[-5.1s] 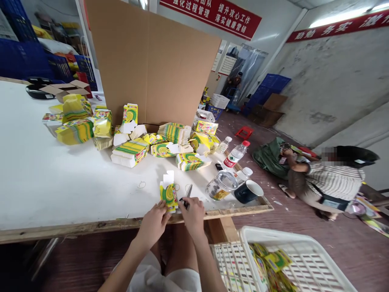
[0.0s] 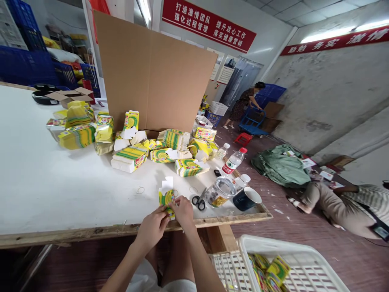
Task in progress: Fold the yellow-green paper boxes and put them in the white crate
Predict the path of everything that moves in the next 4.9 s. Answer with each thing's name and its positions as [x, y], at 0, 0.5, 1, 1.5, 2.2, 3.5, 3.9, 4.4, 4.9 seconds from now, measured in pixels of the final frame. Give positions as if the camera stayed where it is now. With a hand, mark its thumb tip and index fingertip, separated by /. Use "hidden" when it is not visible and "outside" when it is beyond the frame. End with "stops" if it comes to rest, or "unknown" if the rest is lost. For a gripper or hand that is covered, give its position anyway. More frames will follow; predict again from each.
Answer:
yellow-green paper box: [167, 200] [167, 197] [178, 224] [183, 240] [186, 251] [193, 253] [188, 252] [191, 259] [191, 254]
left hand: [168, 217]/[172, 218] [169, 219]/[173, 217] [171, 218]/[177, 213] [183, 232]/[186, 225] [186, 237]/[193, 237] [188, 243]/[189, 219] [188, 242]/[189, 217] [186, 240]/[188, 219] [188, 241]/[191, 221]
right hand: [174, 203]/[175, 202] [174, 202]/[175, 200] [183, 220]/[182, 223] [183, 234]/[180, 222] [206, 229]/[198, 241] [206, 233]/[195, 228] [191, 235]/[193, 224] [191, 239]/[191, 225] [192, 240]/[191, 225]

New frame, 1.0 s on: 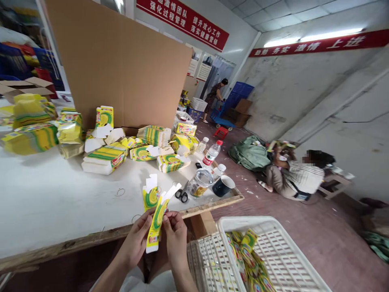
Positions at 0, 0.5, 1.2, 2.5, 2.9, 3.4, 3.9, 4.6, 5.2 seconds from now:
yellow-green paper box: [158, 219] [162, 233] [164, 243] [171, 244] [167, 244] [170, 249] [171, 245] [174, 249] hidden
left hand: [152, 215]/[159, 209] [164, 226]/[167, 218] [167, 230]/[174, 228] [169, 235]/[170, 212] [169, 234]/[170, 210] [167, 233]/[169, 212] [170, 233]/[173, 213] [173, 237]/[174, 221] [155, 218]/[159, 212]
right hand: [165, 214]/[165, 217] [165, 228]/[162, 217] [186, 219]/[179, 232] [186, 222]/[177, 220] [173, 227]/[175, 216] [173, 231]/[173, 217] [174, 231]/[174, 217] [177, 226]/[176, 225] [169, 206]/[169, 204]

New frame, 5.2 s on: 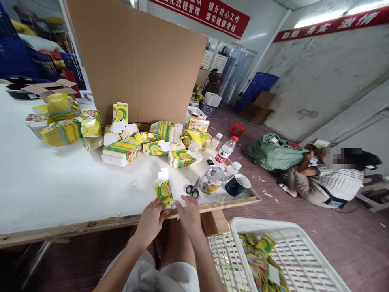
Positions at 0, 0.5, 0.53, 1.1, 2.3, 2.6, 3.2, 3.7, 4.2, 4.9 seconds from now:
yellow-green paper box: [163, 191] [163, 189] [164, 188] [161, 218] [178, 237] [178, 232] [177, 231] [188, 233] hidden hidden
yellow-green paper box: hidden hidden hidden [164, 190] [164, 190] [164, 190] [164, 190] [164, 190] [164, 190] [163, 204]
left hand: [166, 210]/[170, 205] [166, 208]/[167, 202] [164, 205]/[165, 199] [163, 206]/[172, 208] [174, 230]/[175, 211] [175, 225]/[177, 204] [176, 222]/[178, 201] [184, 225]/[186, 206] [165, 210]/[168, 207] [159, 199]/[168, 196]
right hand: [179, 201]/[179, 199] [172, 191]/[173, 190] [173, 191]/[173, 190] [177, 210]/[177, 199] [187, 215]/[182, 218] [194, 210]/[188, 202] [182, 220]/[183, 205] [201, 217]/[197, 215] [176, 196]/[176, 197] [171, 206]/[171, 204]

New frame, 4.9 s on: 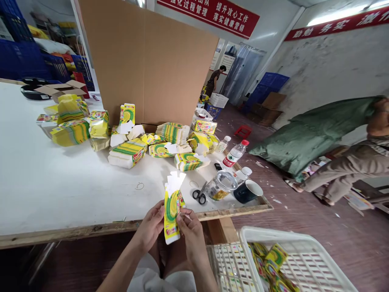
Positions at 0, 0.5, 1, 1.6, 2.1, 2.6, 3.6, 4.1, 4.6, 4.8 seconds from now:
yellow-green paper box: [172, 213] [176, 228] [179, 246] [186, 232] [187, 264] [183, 249] [190, 254] hidden hidden hidden
left hand: [166, 206]/[175, 203] [177, 222]/[185, 220] [181, 228]/[187, 241] [182, 224]/[178, 208] [185, 247]/[188, 226] [181, 233]/[183, 214] [189, 242]/[189, 222] [181, 222]/[182, 212] [167, 214]/[166, 202] [165, 207]/[165, 199]
right hand: [179, 214]/[178, 211] [189, 221]/[186, 213] [199, 221]/[194, 226] [196, 221]/[196, 213] [199, 228]/[192, 239] [216, 222]/[205, 215] [195, 227]/[192, 222] [219, 217]/[223, 211] [176, 197]/[180, 195] [183, 198]/[180, 203]

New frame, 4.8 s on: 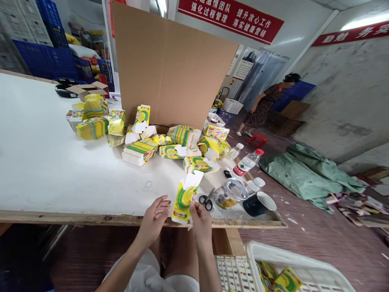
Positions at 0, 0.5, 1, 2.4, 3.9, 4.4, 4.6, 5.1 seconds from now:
yellow-green paper box: [185, 199] [185, 233] [187, 246] [213, 270] [214, 264] hidden hidden hidden
bundle of flat yellow-green boxes: [140, 151] [140, 151] [140, 151] [140, 151] [140, 151] [144, 150] [145, 151] [148, 156]
left hand: [172, 207]/[172, 199] [186, 224]/[185, 233] [187, 222]/[193, 227] [194, 248]/[189, 225] [208, 255]/[209, 227] [146, 148]/[140, 140] [142, 153]/[139, 148] [139, 158]/[139, 156]
right hand: [190, 201]/[185, 205] [190, 223]/[192, 212] [199, 227]/[202, 215] [203, 240]/[201, 234] [215, 239]/[211, 234] unknown

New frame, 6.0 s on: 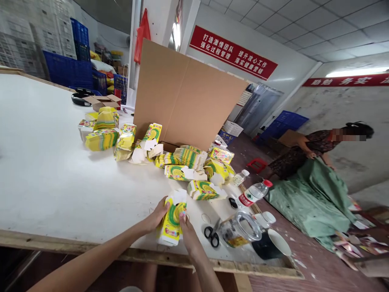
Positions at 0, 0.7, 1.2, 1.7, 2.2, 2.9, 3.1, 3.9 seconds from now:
black-handled scissors: [213, 234] [213, 234] [213, 234] [213, 234] [212, 231] [209, 234] [198, 260] [184, 253]
left hand: [168, 201]/[174, 198] [159, 166]/[159, 161] unknown
right hand: [182, 211]/[173, 211] [198, 228]/[195, 230] [199, 230]/[195, 231] [199, 231]/[195, 231] [208, 236]/[205, 233] [206, 235]/[203, 245] [210, 270]/[186, 267] [196, 254]/[177, 260]

